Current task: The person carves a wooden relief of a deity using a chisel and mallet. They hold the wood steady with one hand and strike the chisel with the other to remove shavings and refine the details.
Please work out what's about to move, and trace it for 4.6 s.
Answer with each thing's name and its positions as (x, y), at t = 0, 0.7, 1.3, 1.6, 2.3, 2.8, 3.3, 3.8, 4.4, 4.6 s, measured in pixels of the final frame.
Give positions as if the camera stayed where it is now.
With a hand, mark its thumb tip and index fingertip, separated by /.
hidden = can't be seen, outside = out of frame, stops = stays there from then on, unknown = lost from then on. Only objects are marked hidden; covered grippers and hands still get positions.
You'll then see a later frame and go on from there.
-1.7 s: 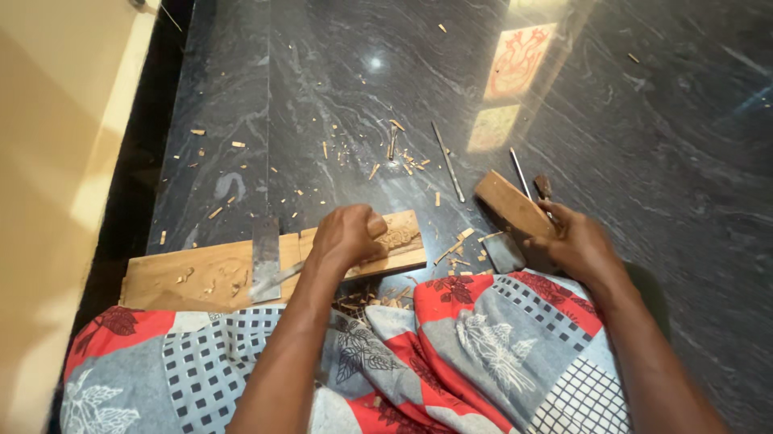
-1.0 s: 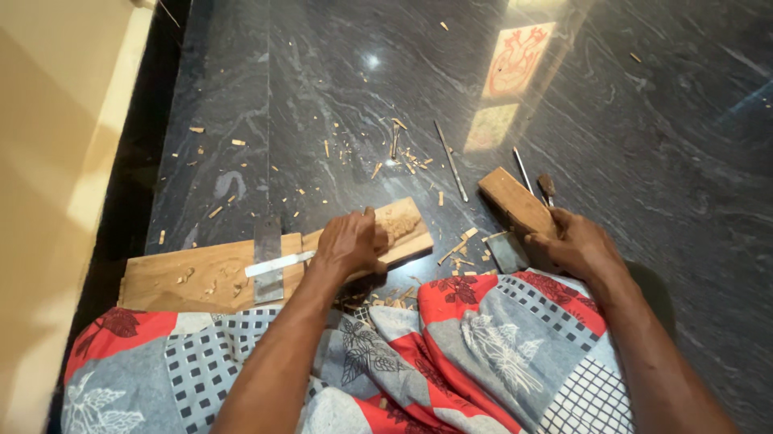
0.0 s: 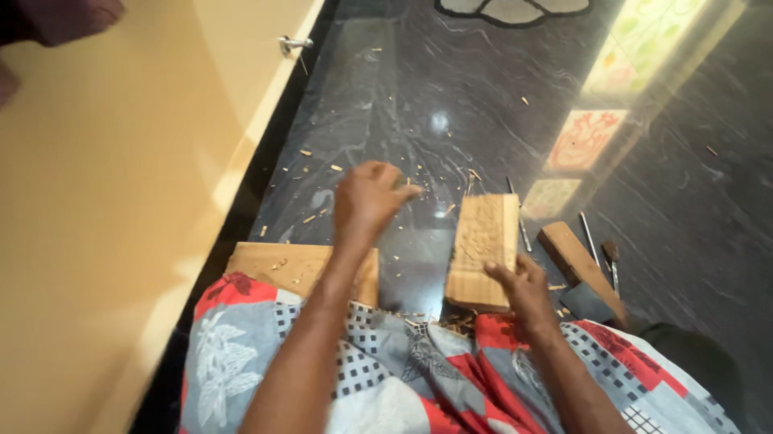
wooden-handled chisel: (368, 199) (329, 306) (384, 303) (357, 240) (337, 226) (348, 231) (348, 232) (349, 234) (355, 232) (360, 232)
carved wooden deity relief: (484, 251) (487, 254) (444, 270) (452, 249) (419, 285) (422, 291) (428, 285) (447, 252) (423, 285) (418, 291)
left hand: (423, 192)/(392, 179) (397, 313)/(386, 305) (395, 314)/(398, 307) (375, 240)/(371, 227) (353, 225)/(347, 221) (362, 229)/(355, 227) (361, 231)/(355, 227) (362, 233)/(356, 226) (369, 228)/(361, 223) (372, 229)/(364, 221)
right hand: (488, 264)/(490, 258) (489, 258)/(493, 255) (451, 280)/(456, 280) (459, 263)/(461, 260) (426, 299)/(433, 299) (409, 315)/(445, 286) (409, 305)/(447, 257) (434, 267)/(467, 227) (402, 304)/(433, 266) (393, 314)/(428, 273)

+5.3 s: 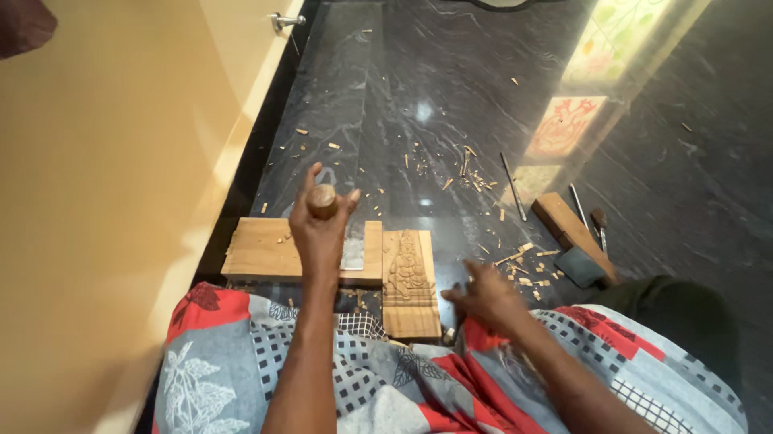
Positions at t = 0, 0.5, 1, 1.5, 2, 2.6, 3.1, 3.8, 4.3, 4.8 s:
wooden-handled chisel: (322, 207) (462, 221) (479, 222) (471, 220) (471, 224) (469, 226) (468, 226) (468, 225) (465, 225) (458, 211)
wooden block mallet: (572, 236) (559, 231) (564, 229) (610, 227) (618, 235) (591, 218) (566, 221) (544, 229) (545, 226) (559, 228)
left hand: (358, 197)/(323, 169) (516, 207)/(504, 183) (524, 219)/(516, 204) (514, 212)/(507, 189) (511, 218)/(505, 208) (509, 219)/(504, 212) (514, 224)/(504, 214) (515, 213)/(503, 214) (506, 209)/(500, 213) (490, 197)/(483, 196)
right hand: (448, 295)/(469, 266) (550, 245)/(566, 242) (555, 247)/(597, 238) (595, 234)/(603, 239) (584, 272)/(599, 270) (559, 253)/(593, 238) (539, 255)/(563, 240) (528, 263)/(550, 229) (528, 257)/(543, 227) (542, 252)/(553, 239)

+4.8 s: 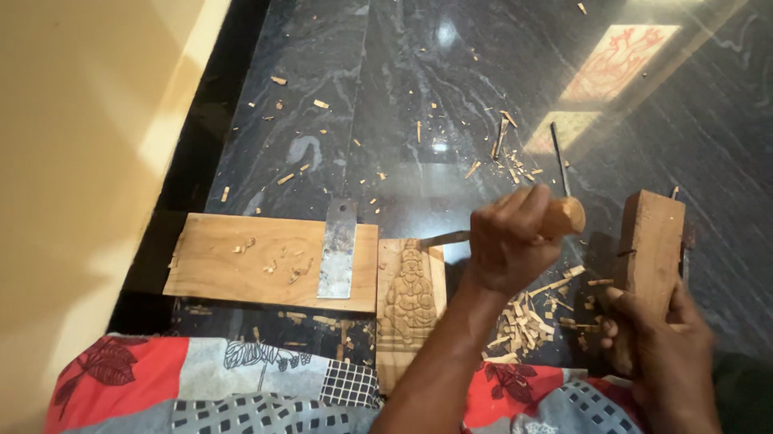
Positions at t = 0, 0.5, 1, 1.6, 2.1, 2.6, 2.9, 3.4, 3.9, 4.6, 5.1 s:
wooden-handled chisel: (501, 229) (517, 233) (514, 229) (512, 232) (511, 235) (509, 234) (509, 235) (506, 231) (503, 223) (493, 210) (487, 206)
wooden block mallet: (647, 268) (660, 258) (652, 254) (626, 261) (648, 269) (674, 260) (673, 265) (671, 253) (655, 236) (628, 197) (622, 192)
left hand: (553, 215)/(543, 213) (577, 229)/(569, 219) (573, 224)/(564, 217) (564, 215)/(563, 216) (563, 218)/(562, 223) (557, 227)/(558, 223) (559, 229)/(559, 225) (567, 218)/(557, 221) (562, 208)/(553, 210) (542, 177)/(538, 180) (537, 170)/(529, 178)
right hand: (614, 297)/(631, 277) (622, 288)/(644, 261) (610, 301)/(639, 269) (597, 303)/(622, 265) (608, 309)/(626, 287) (623, 296)/(648, 275) (623, 299)/(649, 277) (626, 291)/(653, 266) (620, 276)/(641, 249) (614, 246)/(631, 207) (598, 249)/(643, 180)

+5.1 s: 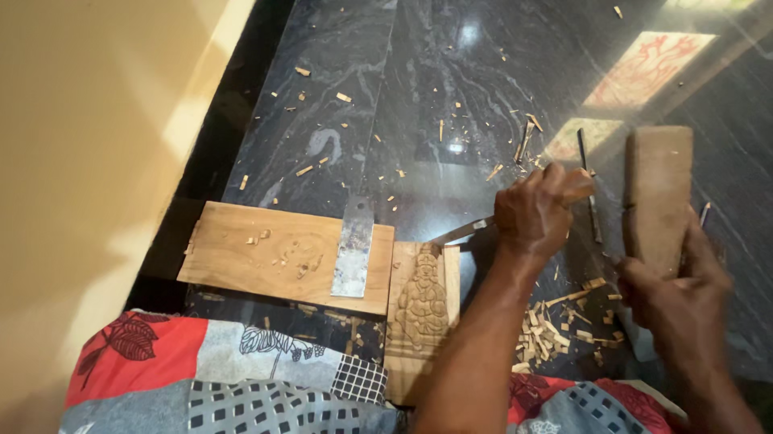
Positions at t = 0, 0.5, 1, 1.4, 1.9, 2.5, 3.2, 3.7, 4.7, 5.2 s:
wooden-handled chisel: (512, 215) (422, 159) (405, 218) (411, 226) (414, 223) (417, 221) (429, 227) (429, 223) (426, 220) (437, 218)
wooden block mallet: (657, 210) (673, 231) (664, 240) (663, 242) (662, 245) (663, 244) (720, 210) (502, 87) (679, 236) (669, 238)
left hand: (567, 181)/(558, 188) (454, 136)/(432, 114) (431, 201)/(417, 187) (437, 210)/(429, 194) (439, 207)/(434, 194) (443, 208)/(438, 196) (463, 213)/(461, 208) (459, 217)/(457, 212) (447, 197)/(440, 191) (458, 199)/(456, 193)
right hand: (627, 266)/(680, 199) (640, 274)/(675, 228) (639, 283)/(681, 233) (637, 285)/(671, 232) (633, 290)/(675, 236) (636, 291)/(681, 237) (661, 286)/outside (536, 210)/(563, 128) (636, 301)/(711, 241) (631, 307)/(703, 241)

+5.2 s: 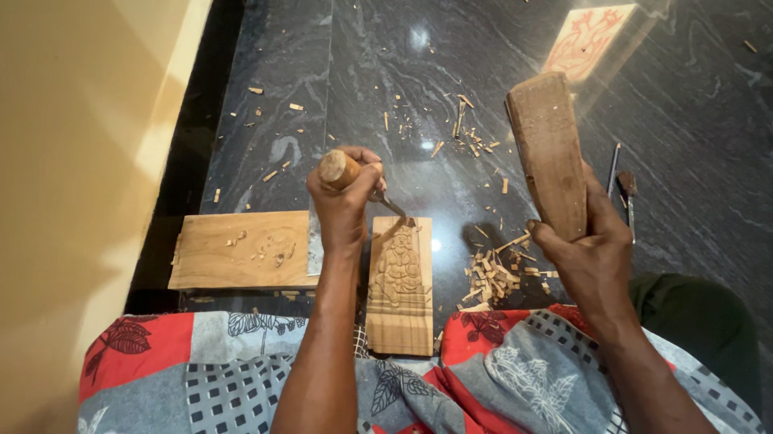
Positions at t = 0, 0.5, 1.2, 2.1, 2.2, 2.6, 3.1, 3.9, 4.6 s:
wooden-handled chisel: (361, 186) (364, 185) (385, 184) (356, 177) (359, 176) (388, 157) (424, 167) (504, 212) (486, 207)
wooden block mallet: (550, 163) (548, 162) (439, 99) (560, 171) (559, 171) (562, 170) (560, 171) (711, 187) (661, 168)
left hand: (376, 166)/(372, 161) (382, 164)/(376, 160) (407, 176)/(407, 176) (373, 145)/(358, 139) (379, 146)/(362, 141) (419, 152)/(400, 131) (460, 165)/(448, 148) (549, 204)/(552, 191) (530, 190)/(530, 182)
right hand: (532, 227)/(576, 160) (533, 227)/(576, 161) (480, 174)/(491, 99) (542, 229)/(579, 176) (541, 230)/(577, 176) (545, 227)/(584, 172) (547, 230)/(581, 172) (691, 192)/(684, 203) (629, 215)/(655, 192)

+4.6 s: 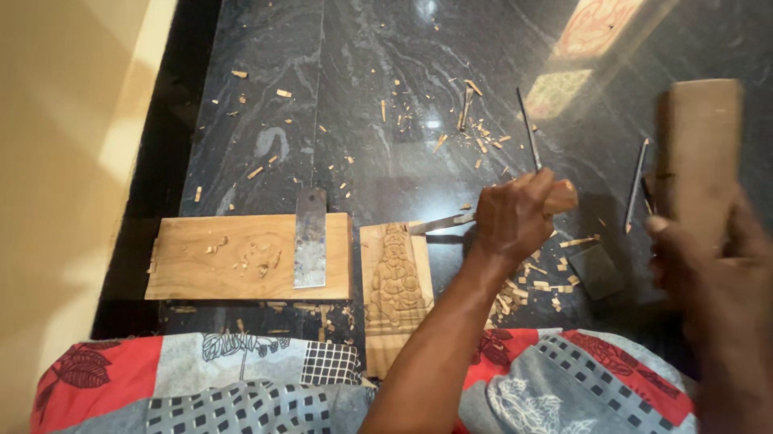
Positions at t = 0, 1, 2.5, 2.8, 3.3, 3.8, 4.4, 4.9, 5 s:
wooden-handled chisel: (495, 212) (479, 209) (470, 213) (475, 212) (466, 199) (463, 197) (451, 181) (469, 197) (464, 196)
wooden block mallet: (698, 178) (622, 204) (643, 204) (640, 200) (655, 183) (610, 174) (551, 167) (621, 163) (621, 158)
left hand: (545, 196)/(546, 187) (525, 194)/(528, 184) (535, 191)/(531, 203) (540, 187)/(530, 194) (513, 177)/(512, 171) (507, 165)/(506, 163) (487, 138)/(483, 140) (517, 161)/(515, 163) (513, 157)/(509, 165)
right hand: (657, 230)/(689, 205) (591, 244)/(615, 208) (613, 236)/(626, 224) (613, 230)/(627, 216) (610, 223)/(630, 215) (581, 213)/(601, 188) (549, 216)/(581, 160) (597, 193)/(623, 153) (598, 192)/(624, 154)

